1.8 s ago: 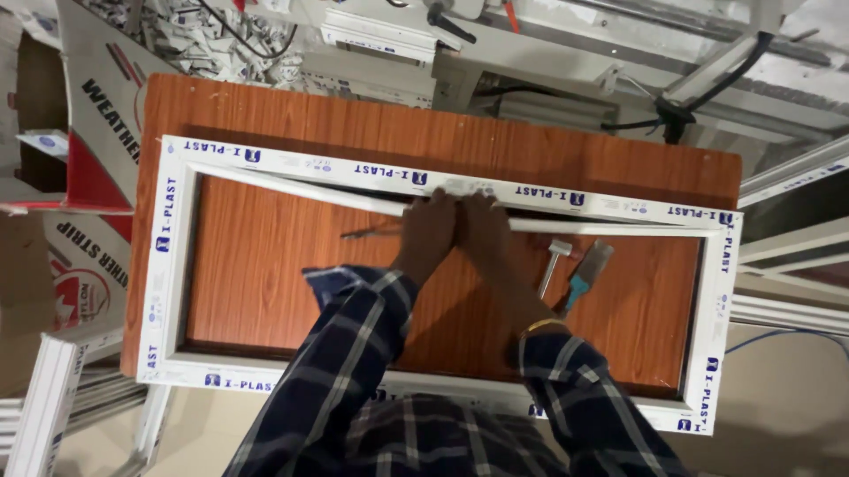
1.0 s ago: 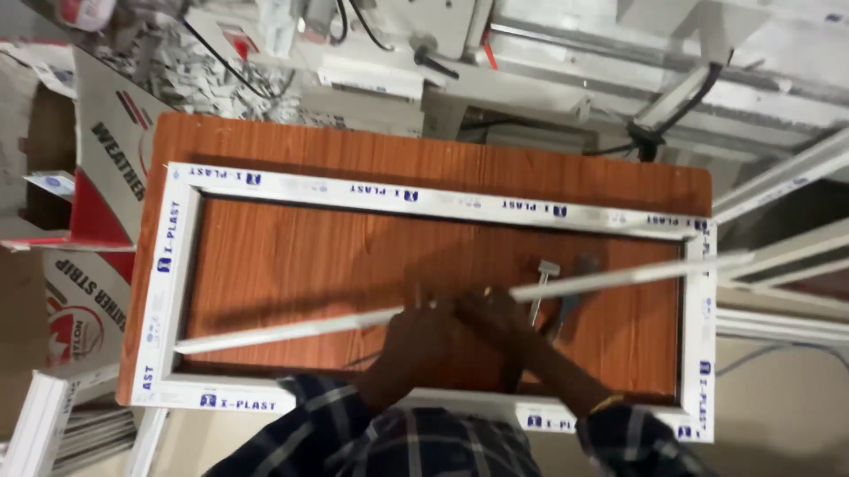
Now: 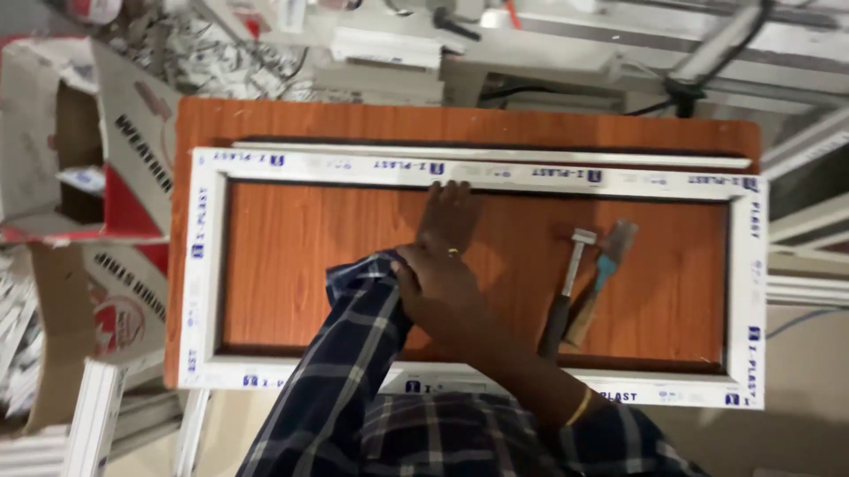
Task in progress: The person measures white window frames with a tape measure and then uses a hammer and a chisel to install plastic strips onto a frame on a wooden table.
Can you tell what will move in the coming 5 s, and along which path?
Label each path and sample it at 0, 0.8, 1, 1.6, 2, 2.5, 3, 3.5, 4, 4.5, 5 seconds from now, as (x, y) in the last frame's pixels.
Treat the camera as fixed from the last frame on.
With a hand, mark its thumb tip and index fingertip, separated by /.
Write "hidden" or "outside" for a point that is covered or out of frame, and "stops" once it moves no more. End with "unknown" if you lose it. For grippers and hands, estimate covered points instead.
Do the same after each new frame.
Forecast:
red-tipped mallet: (568, 289) (568, 289) (568, 289) (624, 285) (680, 295) (728, 310) outside outside outside outside outside
wooden-handled chisel with teal collar: (601, 276) (601, 276) (601, 276) (634, 284) (668, 307) (734, 339) outside outside outside outside outside
left hand: (471, 216)/(473, 201) (162, 107)/(179, 99) (424, 188)/(424, 184) (625, 292)/(601, 263) (643, 314)/(644, 295) (706, 381)/(740, 354) outside outside outside outside outside
right hand: (384, 279)/(390, 259) (458, 421)/(451, 399) (551, 327)/(563, 302) (621, 312)/(613, 296) (651, 314)/(634, 307) (706, 326)/(678, 330) outside outside outside outside outside

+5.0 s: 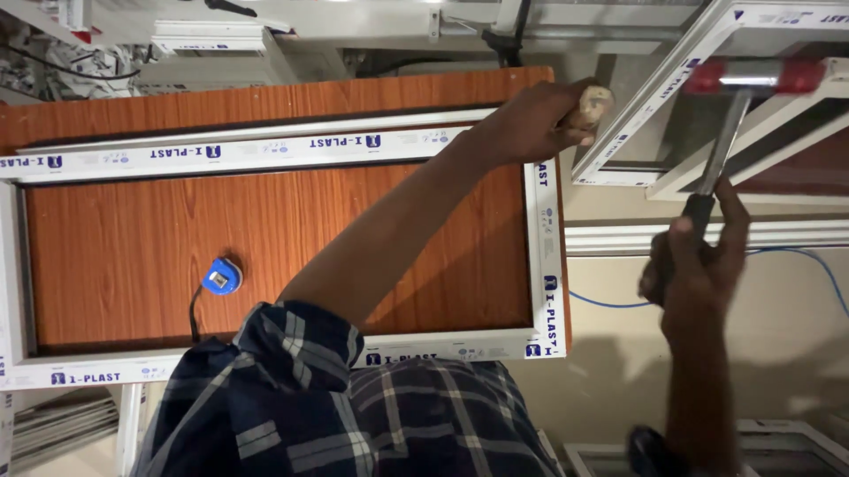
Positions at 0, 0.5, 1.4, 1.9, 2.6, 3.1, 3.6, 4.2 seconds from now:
short white plastic strip with black seal: (531, 244) (531, 244) (440, 180) (424, 95) stops
red-tipped mallet: (706, 188) (623, 200) (449, 168) (419, 73) (615, 363) outside outside outside
wooden-handled chisel with teal collar: (581, 117) (586, 125) (258, 288) (203, 373) (452, 286) (555, 343) (566, 349) (545, 353)
left hand: (593, 142)/(598, 93) (592, 148)/(597, 101) (296, 288)/(279, 271) (256, 365)/(232, 353) (469, 304)/(478, 274) (553, 326)/(572, 300) (567, 339)/(583, 321) (539, 341)/(555, 322)
right hand: (670, 224)/(697, 185) (607, 223)/(606, 208) (469, 196)/(470, 178) (450, 101)/(438, 67) (574, 359)/(588, 366) outside outside (515, 473)/outside

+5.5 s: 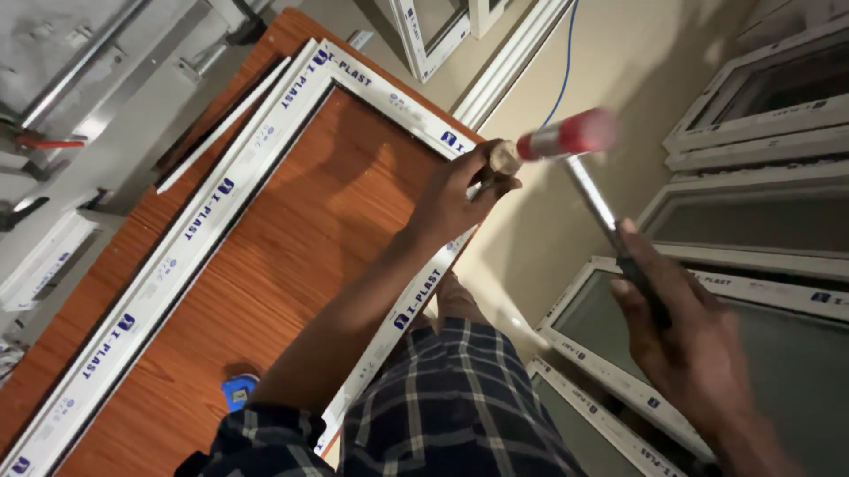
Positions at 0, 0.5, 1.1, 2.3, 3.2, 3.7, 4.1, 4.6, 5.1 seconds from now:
long white plastic strip: (332, 392) (332, 392) (332, 392) (242, 338) (175, 253) (155, 238) stops
red-tipped mallet: (613, 236) (606, 262) (535, 277) (519, 235) (488, 181) (462, 165) (333, 198) (233, 399) outside
wooden-handled chisel with teal collar: (491, 172) (495, 176) (515, 213) (516, 257) (485, 199) (461, 182) (325, 212) outside outside
left hand: (514, 185)/(506, 146) (522, 190)/(512, 151) (539, 240)/(532, 189) (243, 333)/(229, 320) (182, 205)/(173, 180) (195, 166)/(158, 151) (276, 233)/(257, 223) outside outside
right hand: (616, 288)/(626, 227) (576, 280)/(570, 271) (490, 292)/(515, 289) (485, 257)/(508, 250) (461, 210)/(482, 203) (437, 197)/(458, 184) (327, 243)/(342, 218) (251, 434)/(257, 414) outside

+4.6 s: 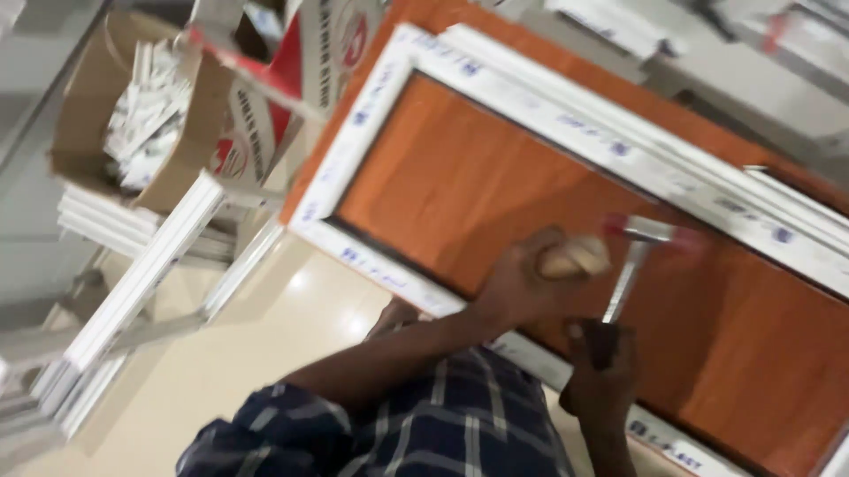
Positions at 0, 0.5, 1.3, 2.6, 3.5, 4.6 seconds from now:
red-tipped mallet: (612, 315) (452, 303) (413, 304) (361, 255) (292, 148) (332, 139)
wooden-handled chisel with teal collar: (550, 265) (358, 241) (341, 234) (262, 161) (299, 222) (291, 212)
left hand: (584, 263)/(575, 248) (391, 262)/(395, 236) (370, 257)/(367, 234) (281, 142)/(285, 148) (331, 223)/(313, 219) (313, 217)/(314, 208)
right hand: (574, 334)/(587, 333) (427, 297)/(437, 309) (394, 301)/(396, 314) (341, 271)/(354, 262) (285, 168)/(287, 119) (326, 175)/(351, 166)

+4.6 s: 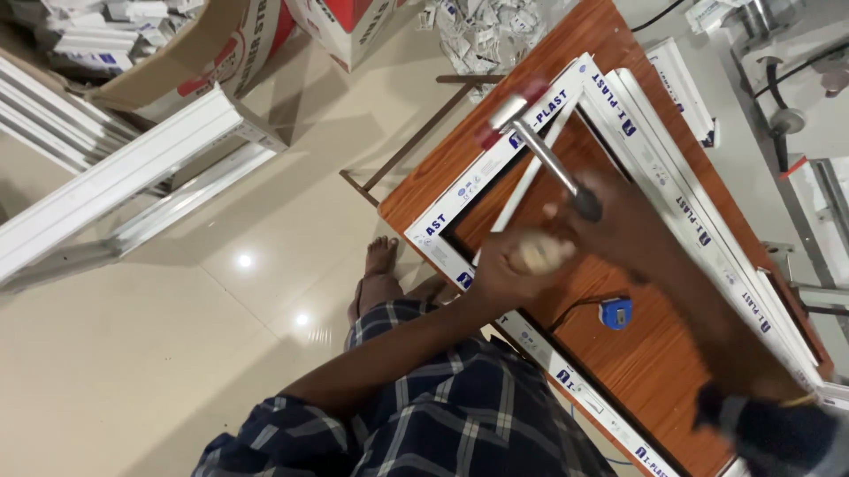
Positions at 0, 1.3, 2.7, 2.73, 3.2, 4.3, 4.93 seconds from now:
short white plastic strip: (528, 179) (730, 221) (728, 203) stops
red-tipped mallet: (564, 179) (643, 429) (691, 456) (692, 459) outside outside outside
wooden-handled chisel with teal collar: (520, 254) (630, 413) (685, 443) (686, 443) outside outside outside
blue tape measure: (614, 313) (614, 313) (617, 317) (619, 321) outside outside outside
left hand: (571, 279)/(558, 263) (715, 223)/(753, 219) (633, 345)/(643, 318) (634, 351)/(644, 325) outside outside outside
right hand: (552, 218)/(566, 211) (621, 425)/(622, 439) (678, 454)/(676, 463) (680, 457)/(677, 466) outside outside outside

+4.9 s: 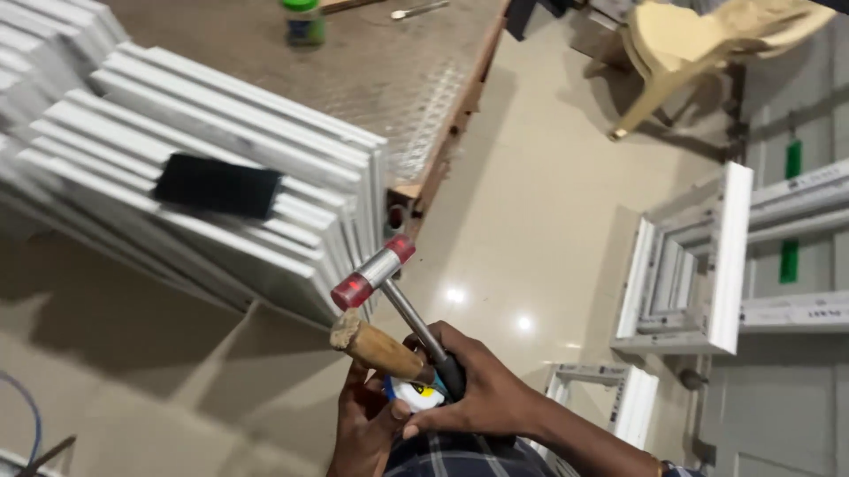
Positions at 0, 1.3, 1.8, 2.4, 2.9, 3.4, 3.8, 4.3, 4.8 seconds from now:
red-tipped mallet: (428, 344) hidden hidden outside outside outside outside outside outside
wooden-handled chisel with teal collar: (411, 367) hidden hidden outside outside outside outside outside outside
blue tape measure: (415, 392) hidden hidden outside outside outside outside outside outside
left hand: (404, 399)/(387, 341) (512, 242)/(507, 241) (332, 385)/(321, 364) outside outside outside outside outside outside

